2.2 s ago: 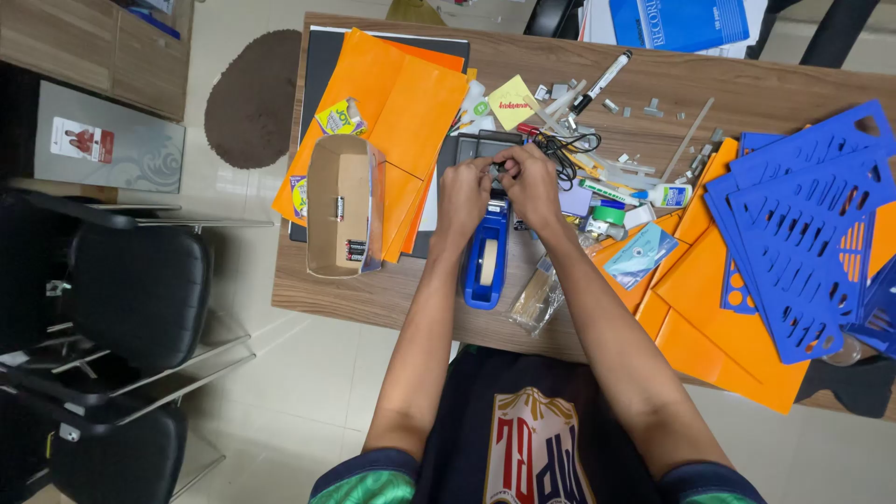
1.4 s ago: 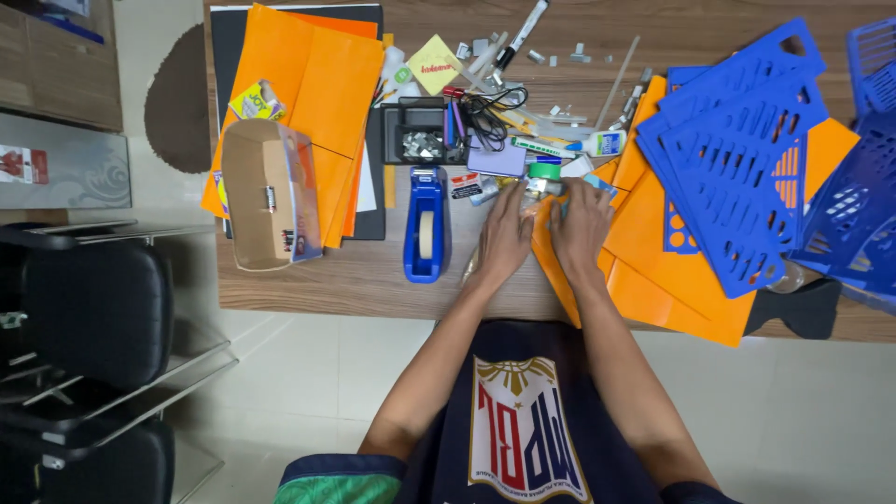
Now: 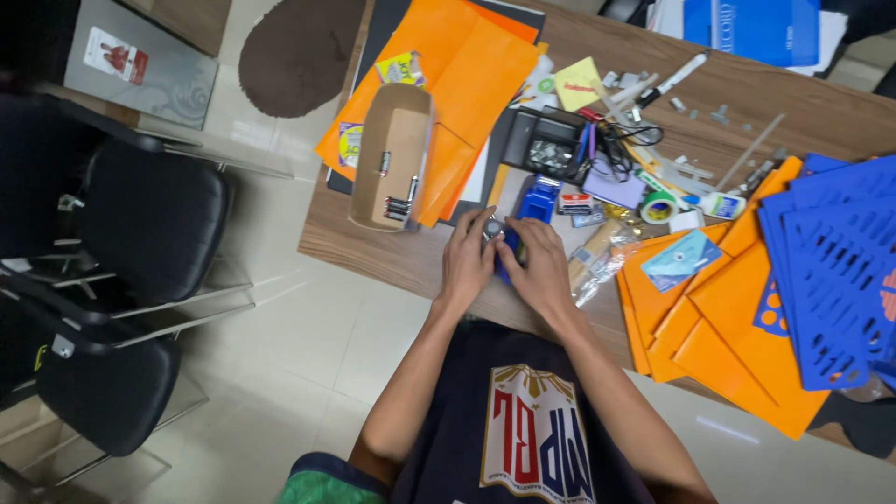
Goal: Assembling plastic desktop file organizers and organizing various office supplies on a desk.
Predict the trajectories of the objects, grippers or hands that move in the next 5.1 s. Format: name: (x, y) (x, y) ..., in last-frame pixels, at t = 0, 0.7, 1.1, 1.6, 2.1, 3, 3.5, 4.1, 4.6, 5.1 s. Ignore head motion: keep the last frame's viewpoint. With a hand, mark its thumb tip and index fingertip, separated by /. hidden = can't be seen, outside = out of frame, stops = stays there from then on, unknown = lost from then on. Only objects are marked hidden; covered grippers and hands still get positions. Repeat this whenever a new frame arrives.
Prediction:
clear plastic bag of wooden sticks: (598, 259) (582, 279) (595, 268) (577, 283) stops
small thumbtack box: (575, 203) (575, 203) (575, 203) (596, 208) (601, 222) (602, 217) (598, 221) (587, 218) (591, 223) (590, 238)
left hand: (496, 237)/(492, 206) (516, 244)/(528, 215) (589, 245)/(601, 201) (582, 221)/(592, 189) (602, 226)/(602, 208) (602, 230)/(602, 173) (604, 225)/(600, 204) (598, 223)/(593, 205) (581, 222)/(602, 203) (593, 225)/(594, 221)
right hand: (502, 247)/(509, 221) (604, 240)/(629, 217) (605, 259)/(629, 230) (587, 280)/(605, 245) (620, 226)/(635, 214) (634, 212)/(635, 212) (622, 216)/(634, 210) (624, 223)/(629, 210) (706, 208)/(711, 204) (675, 232)/(688, 226)

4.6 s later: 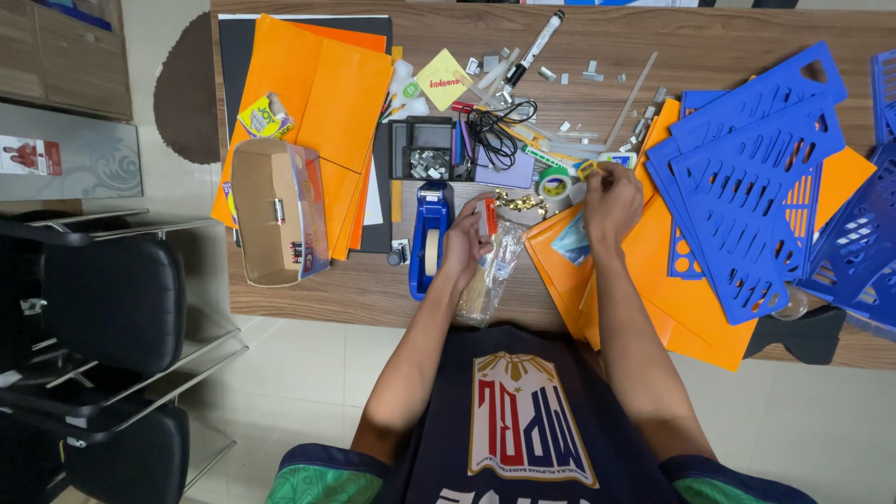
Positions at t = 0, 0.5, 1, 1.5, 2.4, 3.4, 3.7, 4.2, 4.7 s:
small thumbtack box: (486, 216) (496, 228) (496, 219) (492, 223) (485, 231) (487, 230) (486, 230) (495, 227) (505, 227)
light blue card packet: (573, 241) (573, 241) (573, 241) (583, 230) (592, 221) stops
left hand: (477, 216)/(494, 193) (496, 215)/(501, 209) (498, 225)/(488, 198) (502, 234)/(500, 202) (480, 219)/(496, 213) (483, 218)/(496, 213) (482, 218)/(496, 212) (488, 216)/(502, 207) (492, 217)/(510, 206)
right hand: (596, 173)/(601, 168) (575, 203)/(586, 194) (577, 198)/(582, 197) (584, 212)/(579, 212) (534, 215)/(532, 206) (524, 218)/(525, 206) (526, 218)/(527, 208) (522, 217)/(522, 210) (524, 224)/(521, 215)

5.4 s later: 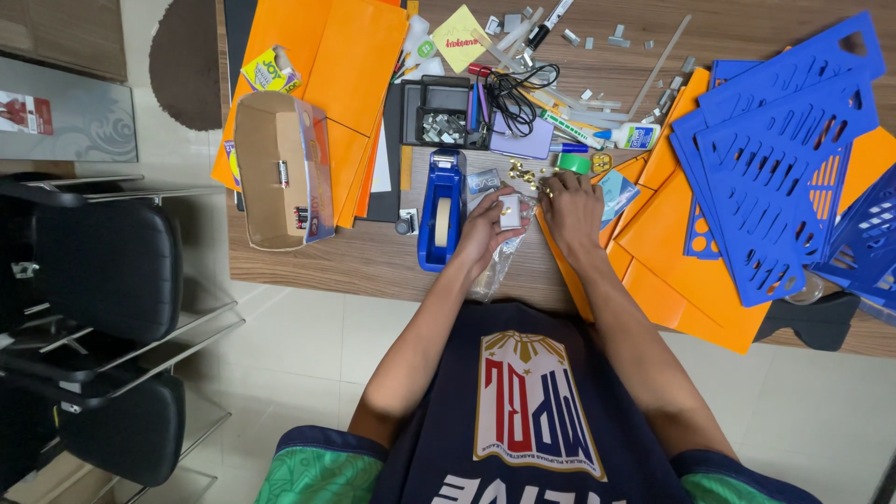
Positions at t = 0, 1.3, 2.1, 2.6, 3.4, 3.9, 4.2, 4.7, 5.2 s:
right hand: (544, 196)/(547, 182) (518, 225)/(518, 216) (527, 187)/(527, 175) (530, 186)/(534, 170) (531, 187)/(533, 178) (528, 191)/(532, 184) (515, 214)/(513, 200) (526, 184)/(528, 166) (520, 183)/(530, 168)

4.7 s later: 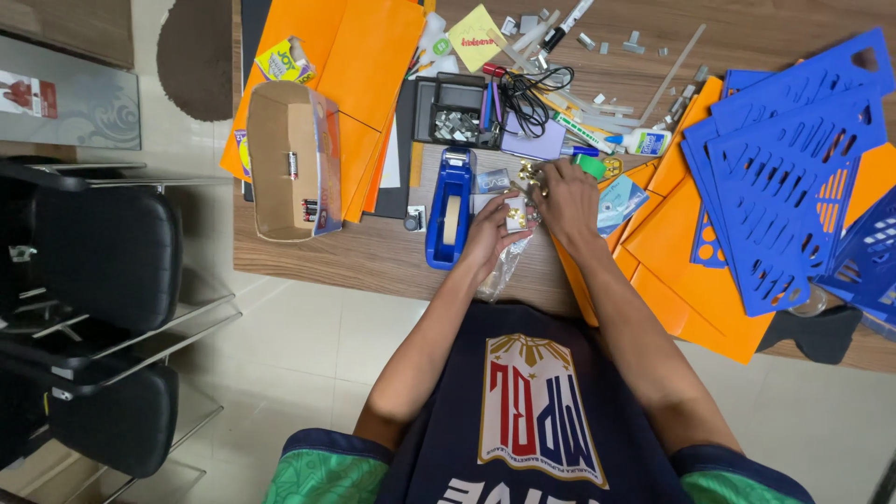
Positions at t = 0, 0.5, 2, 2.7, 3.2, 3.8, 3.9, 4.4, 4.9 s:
right hand: (535, 189)/(538, 171) (529, 188)/(540, 173) (525, 213)/(528, 205) (529, 180)/(536, 166) (519, 180)/(529, 162) (523, 180)/(528, 170) (523, 180)/(528, 171) (527, 183)/(531, 170) (515, 215)/(517, 201)

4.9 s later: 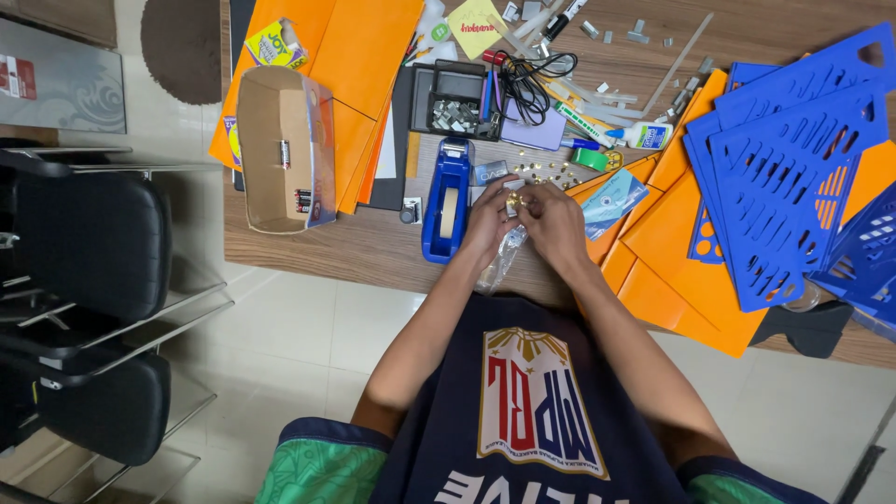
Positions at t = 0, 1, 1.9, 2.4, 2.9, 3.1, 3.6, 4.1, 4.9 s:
right hand: (520, 208)/(522, 194) (533, 206)/(531, 198) (530, 208)/(531, 201) (530, 211)/(531, 205) (532, 221)/(525, 209) (530, 220)/(529, 215) (533, 202)/(531, 194) stops

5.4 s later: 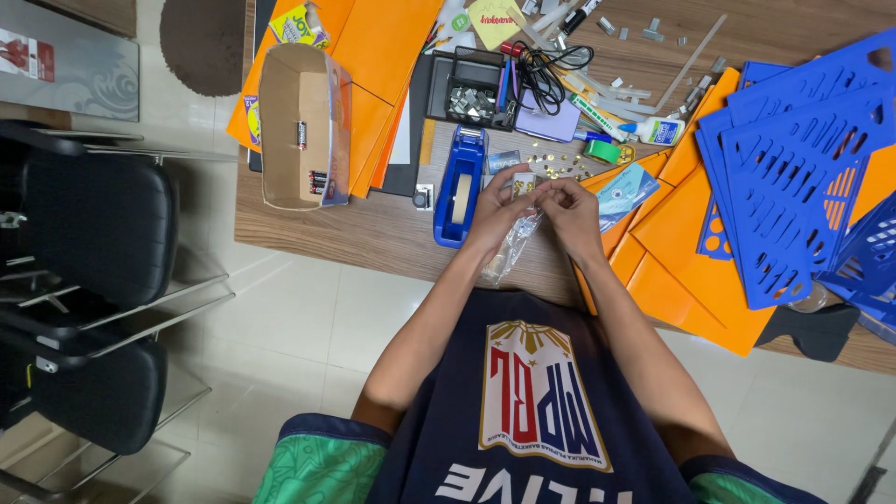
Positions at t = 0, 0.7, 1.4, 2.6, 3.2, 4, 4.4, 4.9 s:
gold thumbtacks: (557, 165) (557, 165) (546, 165) (549, 165) (545, 159) (553, 157) (545, 159) (534, 155)
left hand: (532, 195)/(527, 164) (532, 201)/(529, 169) (515, 195)/(518, 166) (525, 189)/(524, 161) (523, 187)/(525, 161) (517, 177)/(534, 161) (511, 177)/(521, 159) (508, 178)/(518, 162)
right hand: (541, 196)/(538, 191) (538, 199)/(540, 193) (559, 162)/(556, 161) (555, 183)/(558, 165) (555, 176)/(556, 169) (539, 193)/(533, 182) (555, 170)/(555, 164) (539, 169)/(544, 154)

